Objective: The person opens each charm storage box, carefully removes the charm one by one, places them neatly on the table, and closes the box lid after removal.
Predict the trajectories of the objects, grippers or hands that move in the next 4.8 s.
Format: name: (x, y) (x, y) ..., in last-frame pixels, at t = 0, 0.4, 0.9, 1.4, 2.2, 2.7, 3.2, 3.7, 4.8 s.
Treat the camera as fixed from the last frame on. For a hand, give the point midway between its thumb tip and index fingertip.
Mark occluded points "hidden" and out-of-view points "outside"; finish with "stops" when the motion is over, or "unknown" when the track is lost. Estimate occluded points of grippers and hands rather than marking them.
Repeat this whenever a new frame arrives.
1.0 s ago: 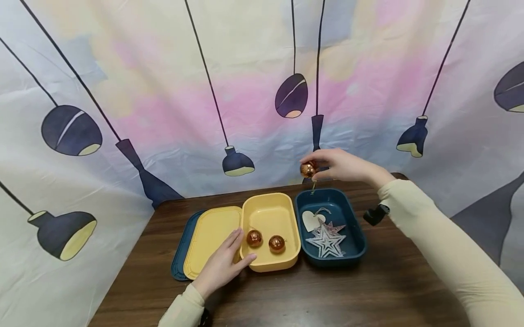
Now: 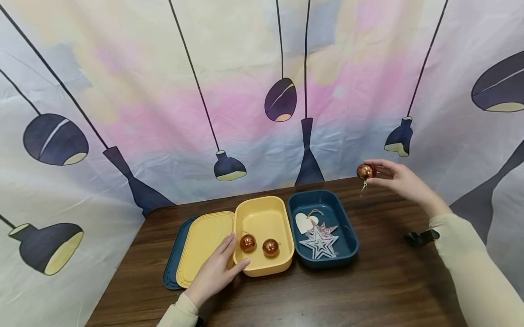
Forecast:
shiny copper ball ornament: (365, 171) (363, 189) (357, 198) (351, 203) (350, 201) (345, 202) stops
right hand: (360, 171) (361, 188) (353, 197) (346, 201) (346, 199) (346, 199) (344, 200) (344, 198) (329, 178)

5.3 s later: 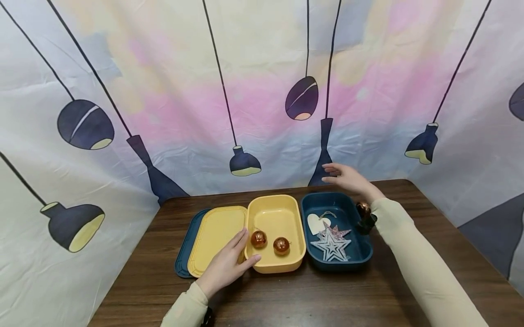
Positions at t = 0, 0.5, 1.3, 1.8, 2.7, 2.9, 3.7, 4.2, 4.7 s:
shiny copper ball ornament: (259, 240) (259, 240) (259, 240) (259, 240) (258, 239) (258, 241) (257, 241) (257, 241) (258, 228)
right hand: (316, 173) (287, 175) (259, 196) (251, 216) (247, 242) (248, 246) (248, 245) (248, 246) (248, 233)

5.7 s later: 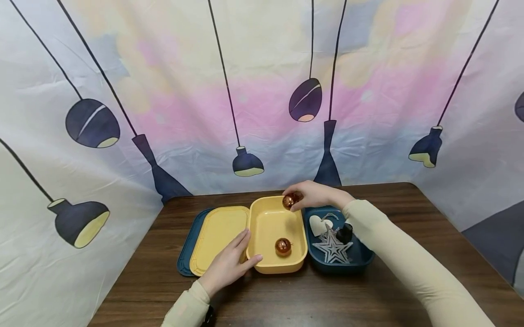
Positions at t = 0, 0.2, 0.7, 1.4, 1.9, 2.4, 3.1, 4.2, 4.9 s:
shiny copper ball ornament: (291, 201) (300, 196) (324, 188) (363, 185) (377, 195) (382, 202) (383, 213) stops
right hand: (280, 204) (290, 198) (316, 188) (354, 184) (369, 192) (376, 200) (379, 206) (380, 204) (380, 200)

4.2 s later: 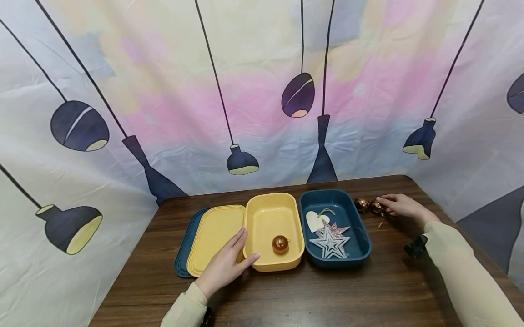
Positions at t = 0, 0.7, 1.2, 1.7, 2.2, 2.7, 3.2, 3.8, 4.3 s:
right hand: (375, 198) (376, 194) (363, 177) (324, 175) (291, 191) (277, 220) (276, 243) (271, 249) (264, 246)

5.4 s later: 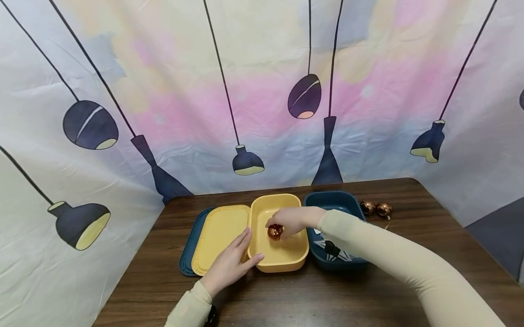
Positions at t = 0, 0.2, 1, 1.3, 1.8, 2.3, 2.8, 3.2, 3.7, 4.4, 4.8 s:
shiny copper ball ornament: (275, 231) (279, 222) (316, 190) (335, 185) (368, 179) (391, 188) (403, 201) (404, 208) (402, 210) stops
right hand: (267, 235) (270, 225) (308, 193) (328, 186) (361, 180) (385, 187) (398, 200) (399, 207) stops

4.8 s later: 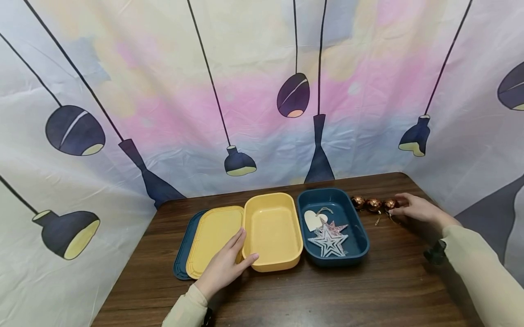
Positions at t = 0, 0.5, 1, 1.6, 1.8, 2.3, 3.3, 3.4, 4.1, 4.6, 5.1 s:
right hand: (388, 203) (383, 190) (352, 174) (318, 186) (316, 192) (314, 202) (313, 213) (313, 214) (313, 218) (311, 215) (310, 210)

